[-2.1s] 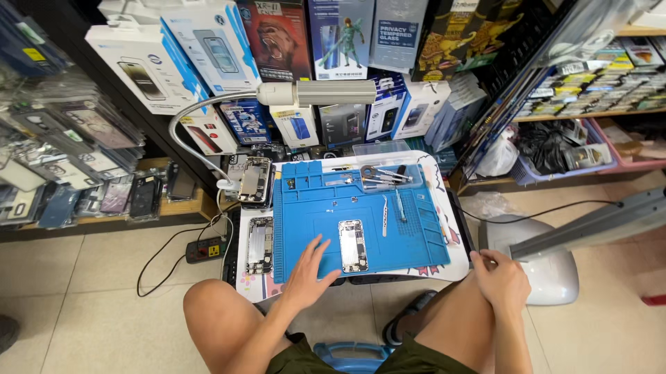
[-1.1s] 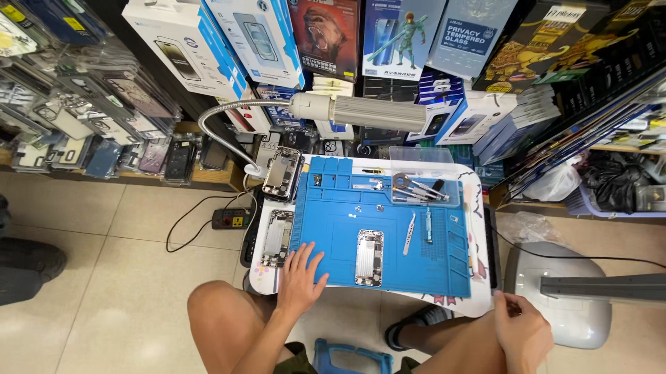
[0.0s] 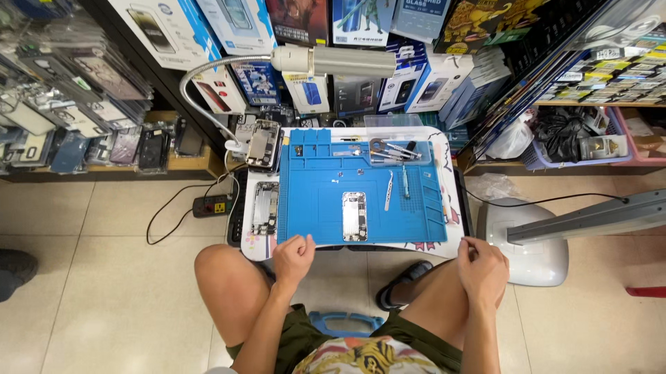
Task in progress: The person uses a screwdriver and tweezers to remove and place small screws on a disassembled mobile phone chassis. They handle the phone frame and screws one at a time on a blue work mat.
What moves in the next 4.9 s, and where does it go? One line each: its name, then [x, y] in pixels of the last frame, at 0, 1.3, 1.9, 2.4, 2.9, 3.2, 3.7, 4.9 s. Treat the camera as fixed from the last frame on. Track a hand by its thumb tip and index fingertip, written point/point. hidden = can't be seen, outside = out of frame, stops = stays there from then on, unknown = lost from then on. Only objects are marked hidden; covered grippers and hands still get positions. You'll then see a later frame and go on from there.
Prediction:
metal tweezers: [389, 191] [389, 191] [389, 191] [389, 191] [389, 191] [389, 195] [377, 170] [366, 177]
left hand: [309, 237]/[298, 257] [361, 257]/[344, 267] [360, 253]/[343, 264] [362, 252]/[345, 262] [338, 189]/[332, 189] [336, 182]/[333, 182] [344, 184]/[343, 182] [347, 178]/[348, 169]
right hand: [470, 245]/[464, 241] outside outside [364, 370]/[297, 368] [392, 172]/[395, 170] [387, 185]/[389, 178] [376, 171]/[371, 173] [364, 179]/[358, 178]

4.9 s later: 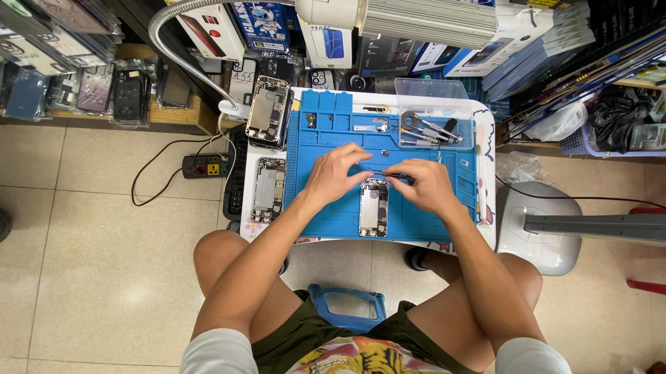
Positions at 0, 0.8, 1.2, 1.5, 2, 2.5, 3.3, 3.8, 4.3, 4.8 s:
metal tweezers: [395, 176] [407, 156] [398, 157] [390, 160] stops
left hand: [370, 171]/[371, 160] [370, 161]/[373, 155] [351, 144]/[355, 143] [352, 147]/[357, 145] [354, 152]/[358, 149] stops
right hand: [391, 174]/[384, 173] [393, 156]/[389, 151] [387, 158]/[387, 154] [381, 159]/[382, 155] stops

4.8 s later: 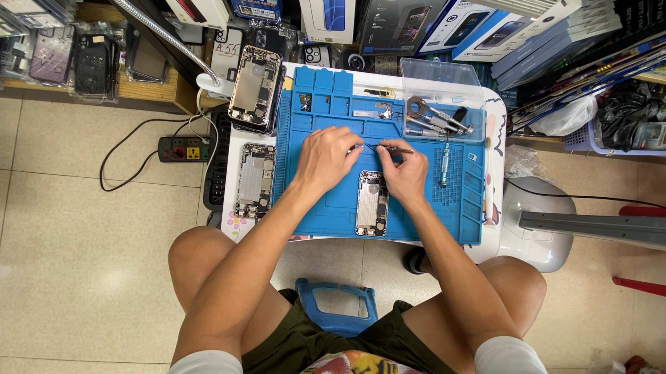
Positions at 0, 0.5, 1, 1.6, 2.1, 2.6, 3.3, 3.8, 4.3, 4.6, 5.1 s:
metal tweezers: [391, 149] [391, 149] [390, 150] [429, 164] [443, 165] [430, 188] [427, 204] stops
left hand: [358, 147]/[360, 145] [356, 144]/[358, 143] [359, 144]/[359, 144] [382, 149]/[384, 146] [378, 144]/[380, 143] [388, 158]/[386, 154] [384, 156]/[383, 151] [391, 157]/[389, 155] [397, 171]/[395, 169] stops
right hand: [381, 148]/[380, 145] [380, 148]/[379, 145] [380, 149]/[380, 145] [403, 157]/[402, 155] [421, 158]/[417, 155] [409, 203]/[410, 182] [439, 168]/[440, 152] [438, 158]/[430, 148] [434, 165]/[432, 149] [442, 161]/[425, 161] [427, 163]/[422, 171]

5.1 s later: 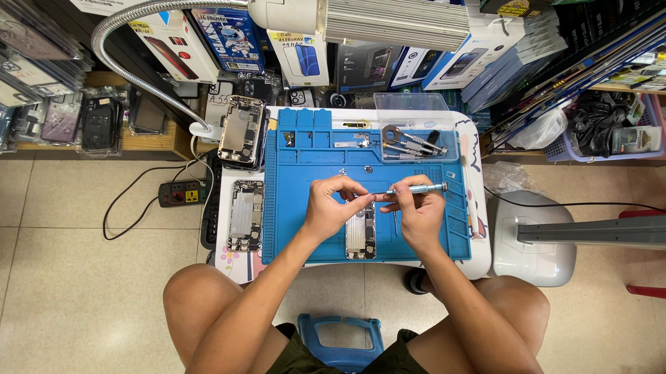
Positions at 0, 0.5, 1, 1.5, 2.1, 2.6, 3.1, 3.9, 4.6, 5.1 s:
light blue precision screwdriver: [414, 190] [413, 189] [410, 188] [412, 187] [413, 189] [412, 191] [409, 189] [373, 186] [365, 189] [365, 189]
left hand: [372, 197]/[369, 194] [374, 198]/[369, 196] [372, 198]/[367, 196] [374, 199]/[369, 197] [374, 201]/[369, 198] [373, 203]/[370, 200] [372, 202]/[364, 189] [353, 224]/[349, 204] stops
right hand: [397, 183]/[394, 191] [396, 183]/[394, 191] [393, 183]/[390, 190] [393, 183]/[391, 191] [394, 184]/[391, 192] [394, 186]/[390, 194] [392, 184]/[389, 190] [362, 189]/[362, 189] [358, 191]/[356, 191] [357, 192]/[355, 190]

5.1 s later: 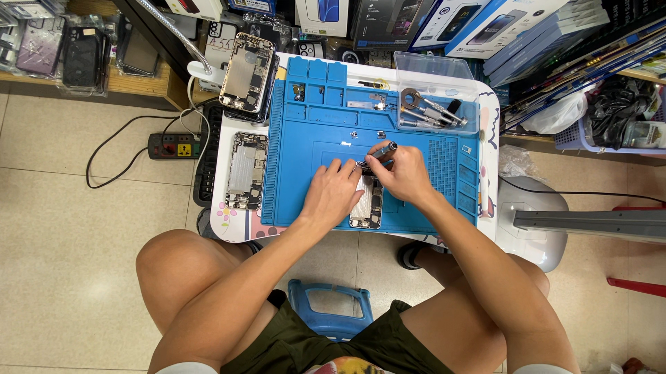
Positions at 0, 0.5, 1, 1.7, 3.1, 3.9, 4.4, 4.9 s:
light blue precision screwdriver: [381, 153] [381, 152] [380, 152] [373, 153] [361, 162] [359, 161] hidden hidden
left hand: [361, 192]/[358, 170] [360, 192]/[357, 170] [360, 192]/[358, 170] [360, 193]/[357, 172] [360, 178]/[358, 161] stops

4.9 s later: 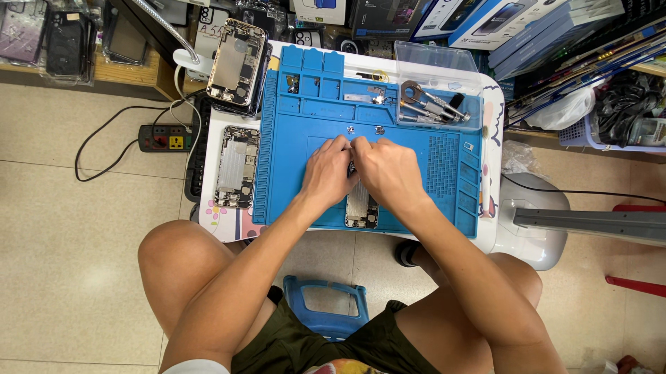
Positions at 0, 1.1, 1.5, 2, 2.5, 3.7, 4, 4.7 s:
light blue precision screwdriver: hidden hidden hidden hidden hidden [462, 140] [460, 139] [447, 157]
right hand: [364, 151]/[369, 157] [365, 149]/[370, 148] [367, 145]/[373, 141] [365, 150]/[367, 143] [365, 149]/[371, 154] [460, 143]/[463, 128] [459, 150]/[464, 127] [447, 151]/[461, 130]

